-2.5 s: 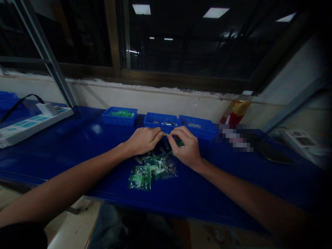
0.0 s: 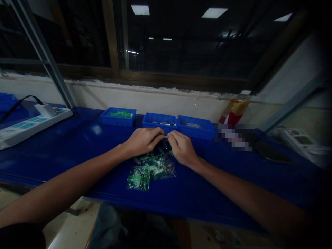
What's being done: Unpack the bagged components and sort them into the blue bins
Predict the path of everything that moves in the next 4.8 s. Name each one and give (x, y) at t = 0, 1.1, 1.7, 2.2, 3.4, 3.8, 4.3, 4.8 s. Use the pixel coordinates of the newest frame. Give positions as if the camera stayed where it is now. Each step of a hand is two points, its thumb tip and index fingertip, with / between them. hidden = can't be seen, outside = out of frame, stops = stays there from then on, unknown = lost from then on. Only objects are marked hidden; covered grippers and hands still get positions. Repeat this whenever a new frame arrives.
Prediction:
left hand: (163, 136)/(163, 136) (164, 141)/(164, 137) (162, 134)/(157, 138) (161, 136)/(157, 141) (161, 133)/(159, 134) (163, 138)/(163, 134) (162, 134)/(159, 136) (162, 134)/(163, 131)
right hand: (168, 135)/(169, 143) (168, 136)/(168, 144) (165, 138)/(164, 138) (164, 138)/(164, 141) (165, 137)/(164, 137) (167, 135)/(167, 141) (165, 137)/(164, 138) (164, 137)/(165, 134)

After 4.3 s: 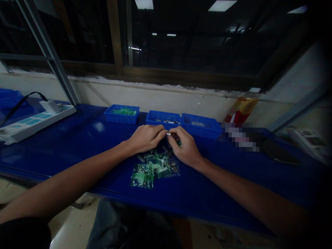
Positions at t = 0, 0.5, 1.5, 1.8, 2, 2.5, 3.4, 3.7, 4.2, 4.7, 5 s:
left hand: (166, 132)/(163, 134) (166, 132)/(167, 129) (165, 132)/(163, 134) (164, 133)/(168, 127) (164, 134)/(167, 131) (163, 131)/(160, 139) (165, 131)/(160, 137) (165, 133)/(167, 129) (164, 133)/(166, 132) (163, 132)/(169, 127) (165, 131)/(167, 129)

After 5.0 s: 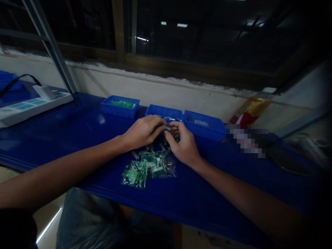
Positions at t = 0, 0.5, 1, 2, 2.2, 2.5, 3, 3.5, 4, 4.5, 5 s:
small silver metal component: (168, 128) (165, 129) (167, 129) (166, 129) (166, 128) (165, 129) (166, 129) (168, 129) (167, 128) (168, 127) (176, 119)
left hand: (164, 127)/(166, 125) (163, 127)/(165, 127) (164, 127)/(164, 127) (164, 127)/(159, 131) (165, 129)/(165, 126) (165, 130)/(165, 126) (164, 128)/(162, 129) (165, 130)/(163, 129) (165, 131)/(166, 127) (165, 129)/(165, 126) (162, 136)/(160, 135)
right hand: (166, 132)/(167, 128) (166, 131)/(166, 137) (166, 133)/(167, 128) (166, 132)/(166, 131) (168, 130)/(167, 134) (169, 129)/(169, 133) (167, 132)/(166, 132) (168, 132)/(168, 127) (170, 130)/(168, 133) (168, 131)/(169, 128) (178, 121)/(179, 120)

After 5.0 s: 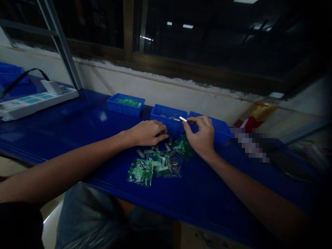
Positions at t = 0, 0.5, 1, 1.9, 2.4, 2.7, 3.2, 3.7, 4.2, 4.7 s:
small silver metal component: hidden (156, 135) (164, 134) (171, 131) stops
left hand: (168, 136)/(166, 135) (155, 140)/(157, 142) (161, 135)/(161, 133) (169, 134)/(171, 129) (171, 129)/(165, 130) (170, 131)/(170, 125) (170, 128)/(168, 127) (170, 131)/(172, 126) (170, 127)/(166, 129) (169, 131)/(172, 127)
right hand: (184, 122)/(185, 121) (178, 127)/(178, 124) (170, 137)/(166, 135) (176, 130)/(174, 138) (173, 134)/(173, 131) (175, 132)/(172, 133) (172, 134)/(172, 128) (176, 130)/(174, 134) (173, 133)/(173, 130) (176, 131)/(175, 135)

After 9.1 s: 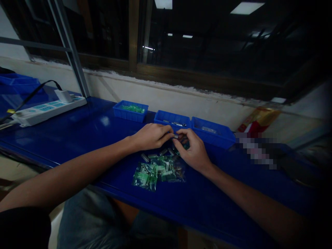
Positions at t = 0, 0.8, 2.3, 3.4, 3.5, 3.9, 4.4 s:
small silver metal component: (175, 136) (175, 137) (183, 125) hidden hidden hidden hidden
small silver metal component: hidden hidden hidden (172, 137) (173, 137) (175, 137) (184, 127)
left hand: (173, 135)/(171, 135) (174, 134)/(170, 135) (168, 147)/(171, 148) (170, 138)/(171, 137) (171, 137)/(173, 135) (173, 138)/(174, 136) (168, 136)/(170, 130)
right hand: (175, 139)/(175, 135) (176, 139)/(176, 137) (185, 128)/(187, 127) (179, 136)/(177, 133) (175, 139)/(174, 135) (174, 140)/(174, 141) (186, 130)/(185, 131)

